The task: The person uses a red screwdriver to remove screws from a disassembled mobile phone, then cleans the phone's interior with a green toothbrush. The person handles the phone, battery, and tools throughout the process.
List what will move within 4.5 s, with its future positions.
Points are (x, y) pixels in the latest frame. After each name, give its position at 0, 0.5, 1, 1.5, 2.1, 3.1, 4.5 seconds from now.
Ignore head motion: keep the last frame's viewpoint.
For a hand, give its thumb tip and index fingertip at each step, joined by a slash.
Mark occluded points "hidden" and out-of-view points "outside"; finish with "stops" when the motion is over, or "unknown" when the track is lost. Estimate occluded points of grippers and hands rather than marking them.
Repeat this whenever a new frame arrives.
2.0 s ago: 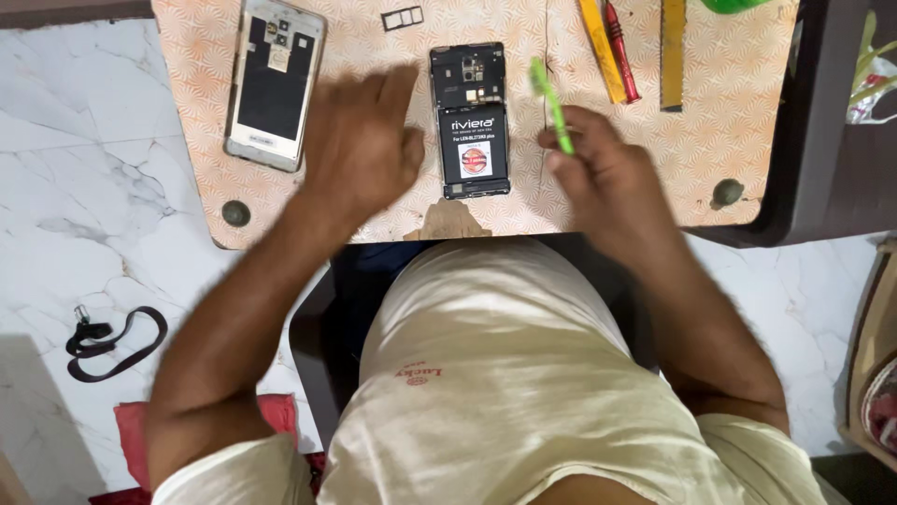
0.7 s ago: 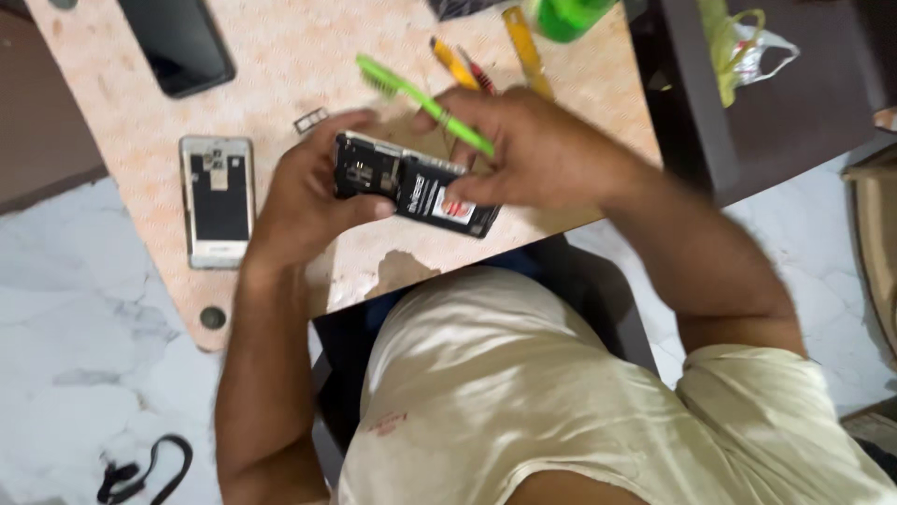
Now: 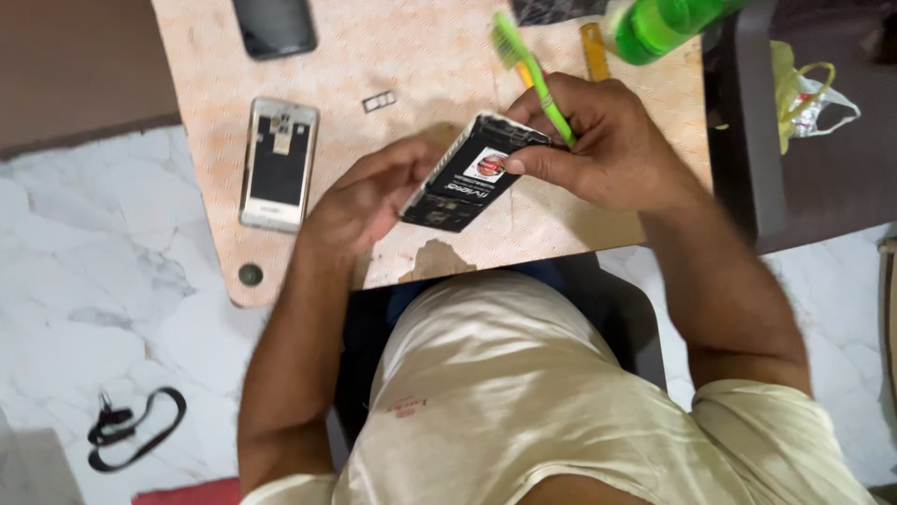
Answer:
opened mobile phone with battery: (469, 174) (446, 165) (456, 169) (454, 170) (449, 167) (454, 178) (452, 161)
green toothbrush: (541, 90) (514, 97) (514, 176) (481, 175) (507, 140) (463, 179) (479, 165)
left hand: (387, 179)/(446, 154) (443, 155)/(470, 106) (473, 179)/(458, 125) (474, 176)/(453, 123) (464, 169)/(446, 114) stops
right hand: (513, 169)/(515, 134) (515, 145)/(496, 99) (534, 209)/(514, 164) (536, 200)/(481, 179) (531, 178)/(513, 148) (503, 198)/(469, 177) (515, 187)/(482, 166)

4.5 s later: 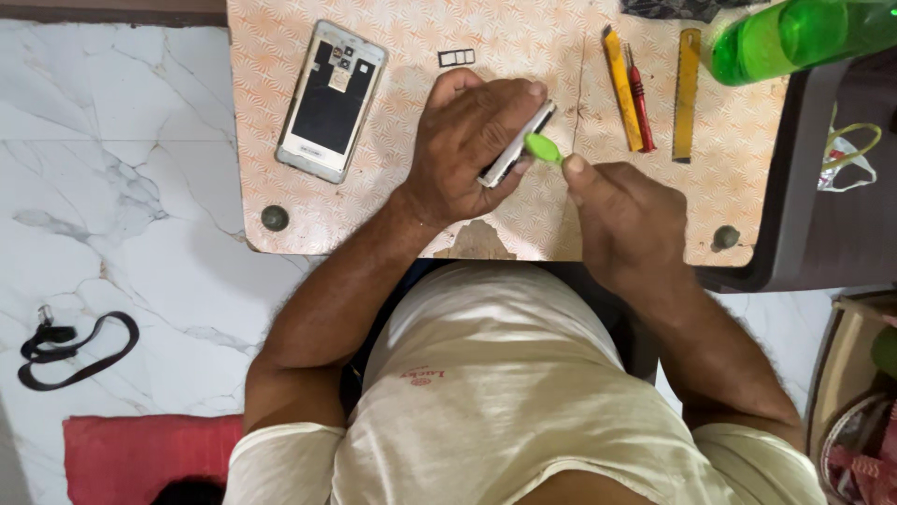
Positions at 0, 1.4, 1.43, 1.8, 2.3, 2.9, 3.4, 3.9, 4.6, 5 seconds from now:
green toothbrush: (554, 156) (548, 151) (558, 149) (539, 152) (547, 133) (533, 159) (527, 161) (528, 161) (535, 152) (534, 156)
right hand: (578, 186)/(568, 158) (571, 189)/(564, 156) (571, 189)/(570, 155) (552, 184)/(552, 151) (565, 170)/(564, 140) (555, 191)/(548, 159) (551, 190)/(542, 161) (552, 191)/(545, 160) stops

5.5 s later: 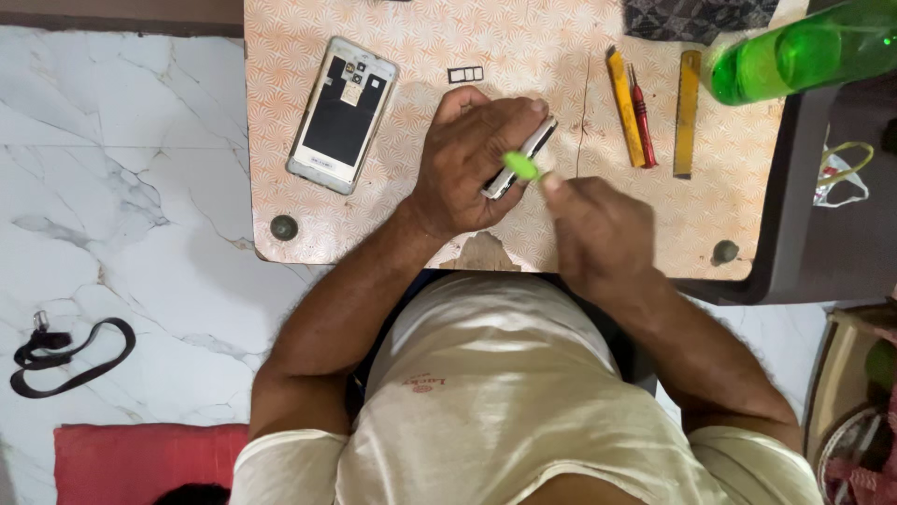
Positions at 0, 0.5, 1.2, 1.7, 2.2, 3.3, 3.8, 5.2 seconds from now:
green toothbrush: (533, 173) (555, 175) (533, 168) (533, 172) (549, 148) (545, 166) (544, 166) (542, 178)
right hand: (551, 199)/(544, 174) (564, 204)/(572, 178) (552, 199)/(549, 171) (553, 195)/(549, 175) (568, 187)/(565, 158) (566, 203)/(558, 170) (568, 203)/(557, 179) (575, 214)/(557, 177)

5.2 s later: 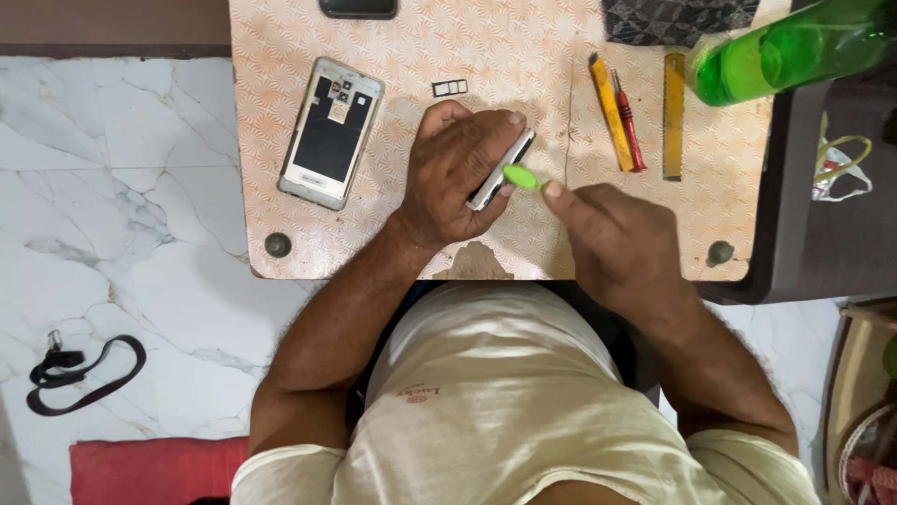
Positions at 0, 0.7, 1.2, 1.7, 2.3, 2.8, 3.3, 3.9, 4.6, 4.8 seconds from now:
green toothbrush: (533, 182) (527, 171) (523, 172) (523, 168) (516, 173) (522, 164) (539, 160) (509, 184) (534, 156) (519, 174)
right hand: (568, 217)/(546, 182) (550, 202)/(546, 174) (551, 200)/(542, 172) (540, 198)/(536, 173) (546, 202)/(531, 175) (546, 194)/(536, 166) (558, 185)/(551, 160) (541, 209)/(530, 186) (554, 190)/(549, 159) (541, 198)/(532, 170)

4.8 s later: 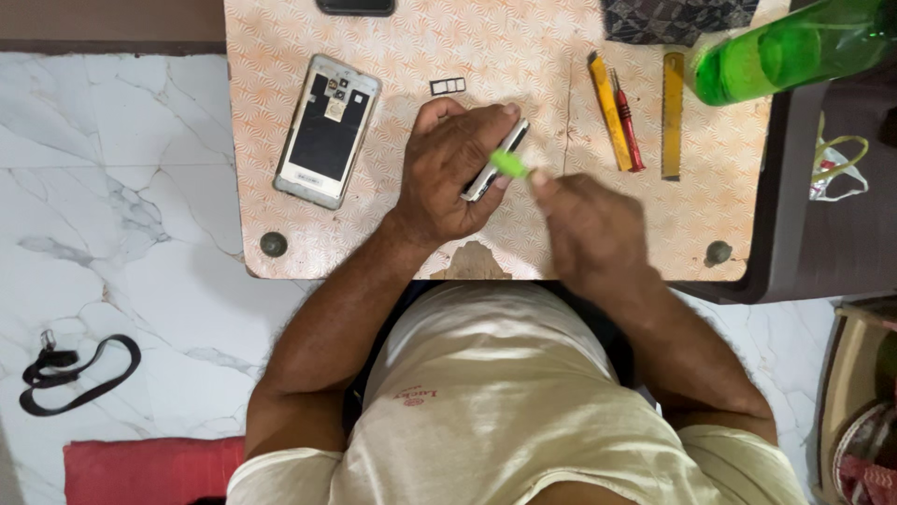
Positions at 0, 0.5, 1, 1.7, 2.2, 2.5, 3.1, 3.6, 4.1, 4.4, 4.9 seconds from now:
green toothbrush: (521, 171) (537, 148) (548, 133) (560, 156) (573, 147) (543, 173) (524, 180) (528, 174) (525, 177) (553, 162) (535, 169)
right hand: (544, 196)/(535, 167) (554, 186)/(553, 151) (563, 173)/(563, 135) (567, 183)/(578, 157) (583, 180)/(589, 155) (563, 201)/(557, 175) (561, 214)/(537, 183) (564, 208)/(543, 179) (557, 211)/(540, 180) (564, 197)/(570, 168) (547, 201)/(551, 172)

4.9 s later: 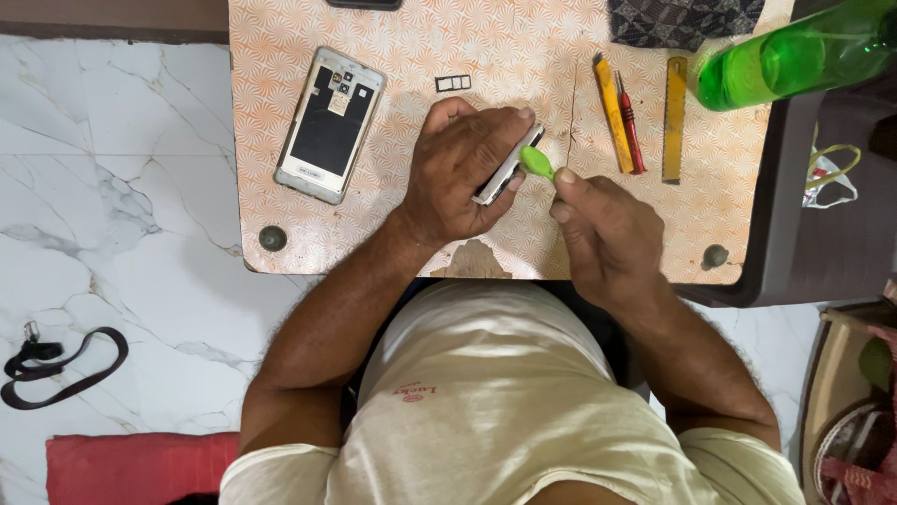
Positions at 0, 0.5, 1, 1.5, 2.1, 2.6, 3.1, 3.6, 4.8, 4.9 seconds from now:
opened mobile phone with battery: (509, 164) (506, 169) (506, 164) (511, 161) (507, 164) (508, 166) (502, 160) (510, 166) (524, 182) (518, 155)
green toothbrush: (547, 170) (532, 174) (531, 176) (507, 198) (551, 150) (559, 139) (521, 186) (535, 177) (581, 140) (599, 134)
left hand: (526, 167)/(529, 111) (525, 168)/(530, 116) (526, 169)/(529, 115) (527, 174)/(527, 114) (523, 167)/(526, 113) (523, 169)/(529, 115) (522, 167)/(526, 109) (527, 169)/(533, 115) (554, 176)/(555, 144) (556, 170)/(552, 136)
right hand: (557, 202)/(564, 174) (548, 204)/(549, 175) (550, 207)/(550, 179) (539, 227)/(523, 197) (569, 188)/(562, 160) (579, 184)/(571, 179) (554, 204)/(542, 186) (565, 200)/(553, 186) (550, 190)/(554, 118) (563, 177)/(571, 106)

